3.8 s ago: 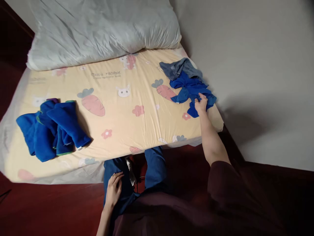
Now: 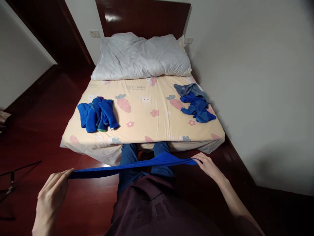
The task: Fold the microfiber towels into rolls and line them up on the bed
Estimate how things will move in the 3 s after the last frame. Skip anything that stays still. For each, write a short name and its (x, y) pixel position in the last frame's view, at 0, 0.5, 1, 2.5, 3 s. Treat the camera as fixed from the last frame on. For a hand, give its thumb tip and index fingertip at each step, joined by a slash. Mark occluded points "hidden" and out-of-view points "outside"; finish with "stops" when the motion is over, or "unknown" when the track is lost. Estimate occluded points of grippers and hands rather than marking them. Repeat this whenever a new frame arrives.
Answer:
bright blue microfiber towel: (140, 165) (155, 143) (155, 101) (150, 130) (149, 124)
left hand: (68, 185)/(75, 169) (96, 128)/(98, 129) (108, 110)/(110, 108) unknown
right hand: (195, 159)/(191, 159) (209, 127)/(207, 127) (205, 105)/(204, 102) (186, 109)/(186, 108) (183, 109)/(183, 109)

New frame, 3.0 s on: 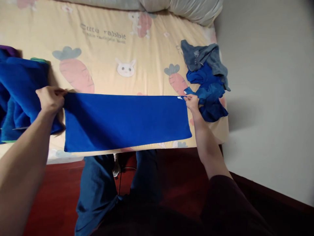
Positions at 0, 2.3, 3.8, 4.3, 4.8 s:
bright blue microfiber towel: (129, 121) (137, 125) (110, 180) (123, 121) (126, 127)
right hand: (184, 96)/(184, 96) (150, 153)/(148, 158) unknown

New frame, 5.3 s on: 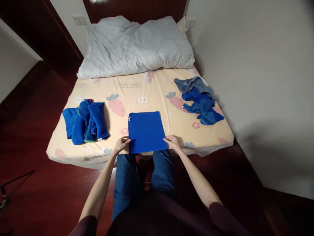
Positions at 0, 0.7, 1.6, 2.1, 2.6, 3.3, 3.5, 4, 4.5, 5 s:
left hand: (131, 140)/(129, 138) (130, 111)/(130, 112) (138, 144)/(136, 136) (131, 154)/(137, 148) (128, 152)/(133, 148) (128, 144)/(129, 146) (128, 144)/(128, 145) (132, 153)/(136, 145) (131, 147)/(136, 141) (130, 149)/(135, 144)
right hand: (163, 139)/(166, 138) (160, 111)/(160, 113) (158, 138)/(159, 131) (165, 149)/(159, 144) (167, 149)/(161, 146) (164, 141)/(165, 142) (164, 140)/(165, 142) (164, 150)/(159, 144) (163, 145)/(159, 139) (164, 145)/(159, 141)

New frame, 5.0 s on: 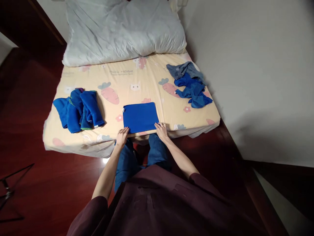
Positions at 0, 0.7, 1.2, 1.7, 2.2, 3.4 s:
bright blue microfiber towel: (141, 118) (141, 121) (141, 120) (141, 123) stops
left hand: (126, 134)/(130, 129) (125, 129)/(125, 128) (130, 135)/(132, 128) (126, 134)/(129, 128) (125, 128)/(124, 125) (126, 125)/(124, 122)
right hand: (157, 128)/(153, 125) (159, 125)/(159, 127) (157, 130)/(153, 125) (159, 129)/(155, 125) (158, 125)/(159, 121) unknown

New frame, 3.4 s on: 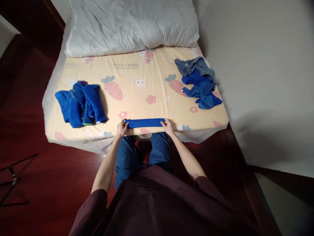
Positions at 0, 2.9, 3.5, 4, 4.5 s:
bright blue microfiber towel: (145, 123) (97, 109) (106, 94) (108, 90) hidden
muted blue microfiber towel: (205, 95) (205, 95) (205, 95) (201, 89) (196, 96)
left hand: (128, 122)/(127, 119) (94, 98)/(56, 85) (116, 115)/(116, 111) (112, 108)/(114, 105) unknown

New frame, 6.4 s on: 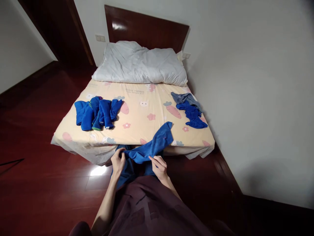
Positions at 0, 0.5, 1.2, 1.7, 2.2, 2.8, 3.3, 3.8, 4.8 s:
muted blue microfiber towel: (152, 146) (155, 145) (150, 151) (141, 155) (125, 159) (117, 154) (132, 149) (154, 125) (163, 106)
left hand: (122, 153)/(125, 149) (142, 165)/(146, 160) (133, 156)/(133, 158) (118, 164)/(124, 159) unknown
right hand: (152, 160)/(149, 158) (143, 157)/(142, 159) (143, 158)/(141, 155) (149, 158)/(143, 156) (172, 158)/(165, 154) (171, 161)/(167, 160) (191, 141)/(188, 140) (212, 127)/(209, 125) (213, 110)/(212, 107)

